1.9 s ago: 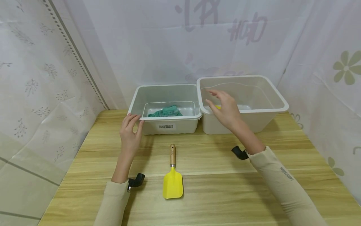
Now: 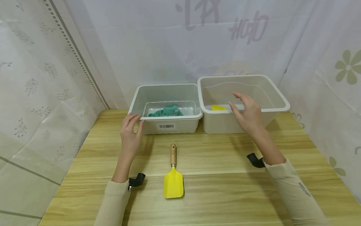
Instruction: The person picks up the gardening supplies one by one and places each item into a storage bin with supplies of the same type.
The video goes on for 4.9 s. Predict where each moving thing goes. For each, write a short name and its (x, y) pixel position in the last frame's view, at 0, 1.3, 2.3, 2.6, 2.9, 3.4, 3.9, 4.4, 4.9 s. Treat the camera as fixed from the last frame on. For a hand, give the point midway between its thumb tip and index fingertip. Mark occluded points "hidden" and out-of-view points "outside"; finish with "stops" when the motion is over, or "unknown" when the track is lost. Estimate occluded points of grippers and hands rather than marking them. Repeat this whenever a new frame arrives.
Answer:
left hand: (137, 119) (137, 119) (137, 118) (137, 119) (137, 119) (136, 118) (136, 117) (138, 119) (145, 123)
right hand: (228, 98) (248, 101) (256, 105) (258, 107) (260, 109) stops

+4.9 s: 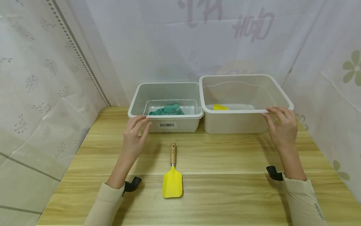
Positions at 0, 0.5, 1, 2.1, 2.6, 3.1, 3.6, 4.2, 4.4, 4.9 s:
yellow trowel with wooden handle: (173, 173) (173, 173) (173, 173) (173, 173) (173, 173) (174, 173) (177, 174) (184, 168) stops
left hand: (145, 122) (155, 127) (162, 136) (170, 151) (171, 158) (172, 163) (171, 165) (174, 163) stops

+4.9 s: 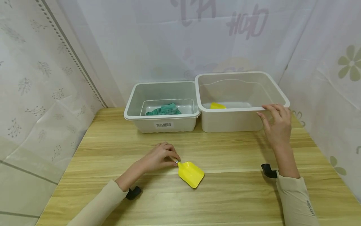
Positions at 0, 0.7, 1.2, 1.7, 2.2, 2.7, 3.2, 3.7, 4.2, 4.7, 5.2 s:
yellow trowel with wooden handle: (183, 167) (184, 167) (184, 167) (184, 168) (184, 167) (186, 164) (188, 163) (188, 162) (188, 158) (188, 154) (188, 150)
left hand: (174, 165) (174, 165) (174, 164) (174, 166) (174, 165) (175, 162) (177, 161) (177, 159) (176, 156) (176, 153) (176, 149)

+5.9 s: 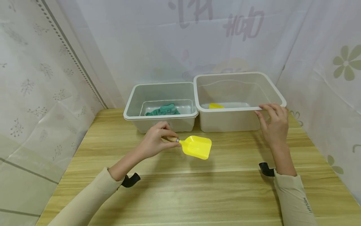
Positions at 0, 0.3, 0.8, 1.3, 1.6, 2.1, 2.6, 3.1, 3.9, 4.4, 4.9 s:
yellow trowel with wooden handle: (186, 144) (187, 141) (188, 135) (188, 128) (189, 125) (190, 122) (192, 118) (194, 114) (196, 110) (199, 108) (200, 104)
left hand: (174, 143) (175, 140) (176, 134) (176, 129) (177, 127) (178, 123) (180, 118) (182, 114) (185, 110) (187, 107) (189, 104)

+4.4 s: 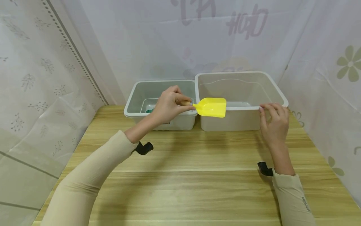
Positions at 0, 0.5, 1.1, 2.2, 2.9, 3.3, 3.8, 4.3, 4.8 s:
yellow trowel with wooden handle: (200, 107) (202, 102) (202, 101) (205, 96) (207, 94) (209, 90) (212, 86) (215, 85) (218, 85)
left hand: (188, 106) (190, 102) (191, 100) (194, 95) (196, 93) (198, 90) (200, 86) (204, 85) (208, 84)

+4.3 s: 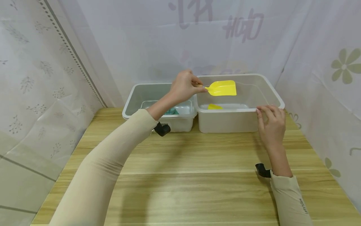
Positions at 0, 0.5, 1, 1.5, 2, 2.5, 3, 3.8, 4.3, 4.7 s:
yellow trowel with wooden handle: (212, 89) (215, 88) (219, 87) (221, 86) (223, 84) (226, 82) (227, 79) (230, 76) (233, 79) (233, 83)
left hand: (201, 88) (205, 88) (209, 87) (212, 85) (215, 84) (217, 84) (216, 82) (220, 78) (223, 81) (223, 84)

